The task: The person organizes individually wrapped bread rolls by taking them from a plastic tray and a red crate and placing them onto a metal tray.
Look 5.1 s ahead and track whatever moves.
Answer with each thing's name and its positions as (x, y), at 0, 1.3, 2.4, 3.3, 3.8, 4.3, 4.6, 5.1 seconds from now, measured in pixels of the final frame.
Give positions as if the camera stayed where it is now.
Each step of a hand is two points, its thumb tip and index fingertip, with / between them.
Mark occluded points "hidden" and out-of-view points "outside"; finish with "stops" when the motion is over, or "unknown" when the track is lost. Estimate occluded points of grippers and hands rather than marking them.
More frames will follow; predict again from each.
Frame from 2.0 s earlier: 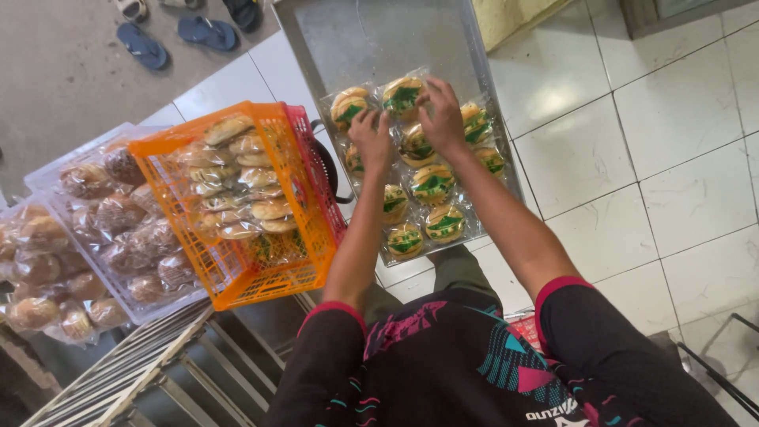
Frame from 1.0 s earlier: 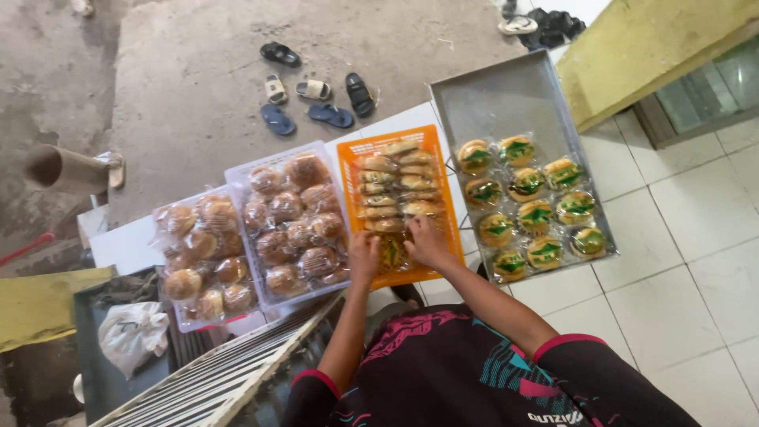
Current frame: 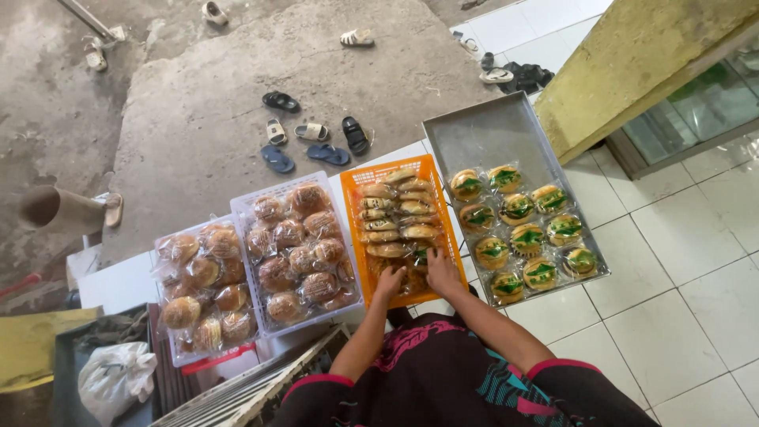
wrapped bread roll with green label: (422, 257) (426, 259) (494, 150) (497, 138) (503, 163) stops
left hand: (410, 267)/(402, 268) (422, 254)/(417, 253) (507, 134)/(495, 132) (513, 130)/(505, 124) (519, 132)/(511, 130) (511, 224)/(508, 219) (444, 248)/(444, 240) (357, 248)/(355, 251)
right hand: (429, 276)/(430, 252) (437, 260)/(446, 247) (532, 125)/(535, 120) (531, 106)/(531, 97) (539, 118)/(537, 110) (516, 211)/(512, 207) (490, 238)/(485, 234) (404, 260)/(401, 255)

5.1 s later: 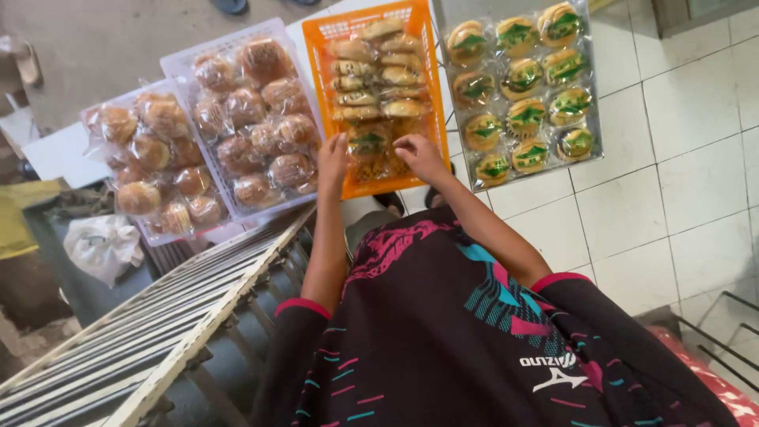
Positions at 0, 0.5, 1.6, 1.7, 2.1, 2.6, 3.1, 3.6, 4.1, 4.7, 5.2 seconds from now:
wrapped bread roll with green label: (368, 142) (361, 142) (371, 138) (376, 130) (437, 56) outside outside outside stops
wrapped bread roll with green label: (403, 108) (403, 108) (403, 108) (403, 108) (403, 108) (403, 108) (403, 108) (403, 108) (403, 108) (403, 108) (381, 114)
left hand: (346, 136)/(345, 136) (367, 140)/(350, 138) (344, 130)/(338, 128) (352, 121)/(350, 117) (412, 42)/(406, 30) outside outside outside (427, 37)/(429, 20) (334, 153)/(331, 141) (346, 141)/(347, 138)
right hand: (396, 153)/(395, 146) (374, 141)/(387, 137) (375, 131)/(385, 120) (382, 123)/(391, 111) (457, 43)/(462, 31) outside outside outside (482, 37)/(486, 28) (401, 134)/(406, 118) (374, 130)/(385, 116)

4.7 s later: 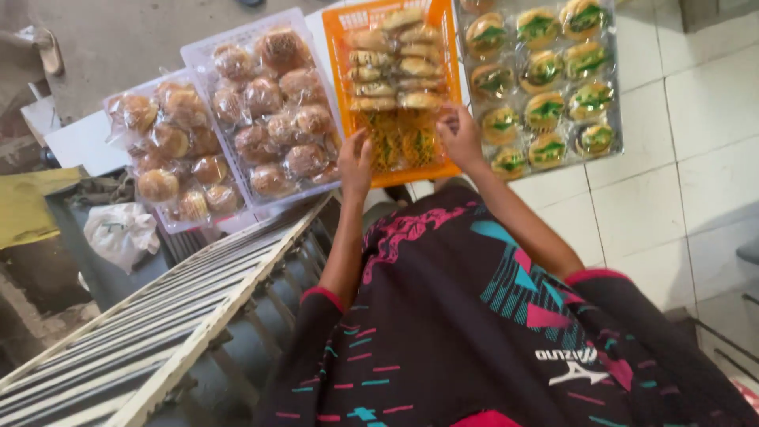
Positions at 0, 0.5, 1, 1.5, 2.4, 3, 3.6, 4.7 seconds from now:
wrapped bread roll with green label: (420, 100) (404, 100) (394, 121) (407, 139) (532, 34) outside outside outside
left hand: (368, 143)/(365, 129) (376, 128)/(376, 125) (363, 112)/(379, 124) (384, 139)/(381, 130) (523, 32)/(519, 20) outside outside (388, 123)/(390, 119)
right hand: (439, 123)/(445, 105) (404, 117)/(416, 102) (396, 151)/(403, 129) (421, 159)/(431, 158) (576, 31)/(584, 10) outside outside (505, 110)/(522, 89)

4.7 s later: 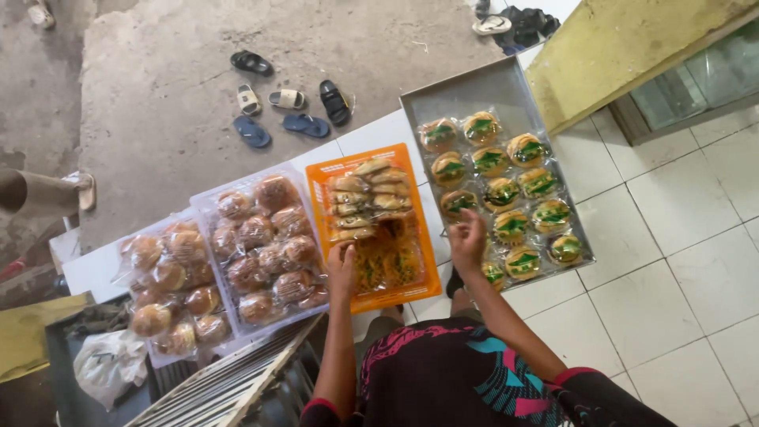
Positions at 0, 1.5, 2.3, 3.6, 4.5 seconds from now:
wrapped bread roll with green label: (352, 235) (355, 248) (408, 207) (487, 84) (489, 107)
left hand: (351, 247)/(353, 243) (344, 252)/(337, 241) (397, 220)/(386, 198) (479, 104)/(474, 96) (466, 192)/(464, 186)
right hand: (451, 227)/(461, 209) (370, 249)/(377, 239) (426, 219)/(437, 210) (504, 91)/(505, 75) (503, 149)/(502, 148)

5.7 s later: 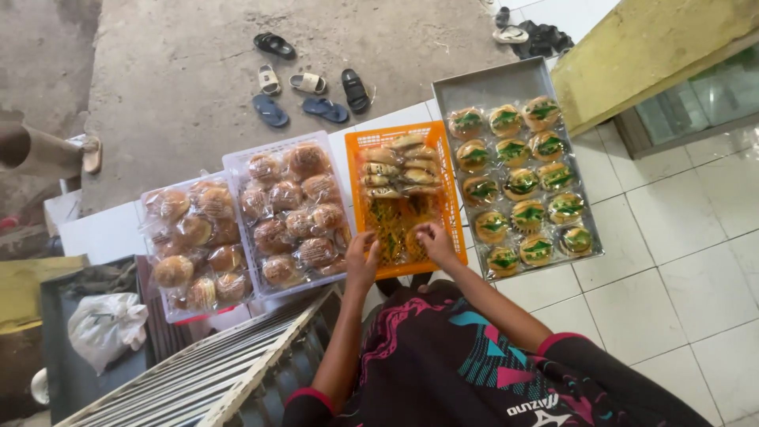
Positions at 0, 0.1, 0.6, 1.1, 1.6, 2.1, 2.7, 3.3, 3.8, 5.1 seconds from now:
wrapped bread roll with dark sprinkles: (381, 192) (381, 192) (370, 189) (368, 199) (371, 200) (417, 172) (476, 82) (450, 78) (444, 77) (455, 99)
left hand: (377, 241)/(375, 232) (376, 229)/(372, 217) (372, 190)/(352, 178) (371, 198)/(355, 190) (366, 204)/(356, 199) (398, 183)/(394, 173) (463, 89)/(448, 88) (440, 87)/(434, 86) (445, 90)/(425, 83) (372, 226)/(363, 218)
right hand: (418, 235)/(415, 229) (412, 218)/(410, 208) (381, 197)/(383, 171) (380, 212)/(382, 205) (388, 200)/(386, 197) (439, 190)/(436, 184) (493, 96)/(498, 75) (466, 95)/(464, 74) (458, 93)/(459, 74) (407, 235)/(410, 214)

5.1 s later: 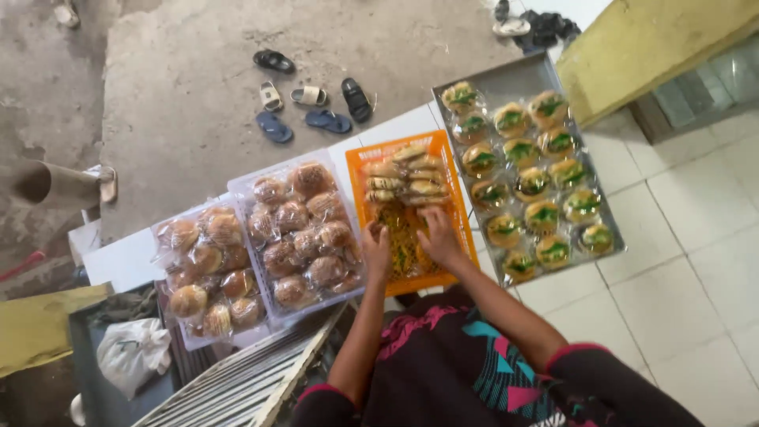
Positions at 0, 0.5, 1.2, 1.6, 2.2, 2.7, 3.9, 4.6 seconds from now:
wrapped bread roll with green label: (425, 199) (401, 213) (415, 206) (458, 174) (520, 90) (515, 64) (507, 94) (507, 94)
left hand: (384, 229)/(374, 222) (391, 209)/(381, 209) (400, 218)/(396, 215) (435, 193)/(426, 178) (496, 115)/(479, 106) (500, 90)/(488, 76) (525, 163)/(518, 165) (387, 254)/(388, 247)
right hand: (419, 233)/(420, 213) (412, 222)/(414, 207) (429, 218)/(428, 212) (475, 186)/(475, 171) (534, 99)/(534, 88) (527, 67)/(524, 63) (502, 172)/(505, 165) (464, 250)/(465, 241)

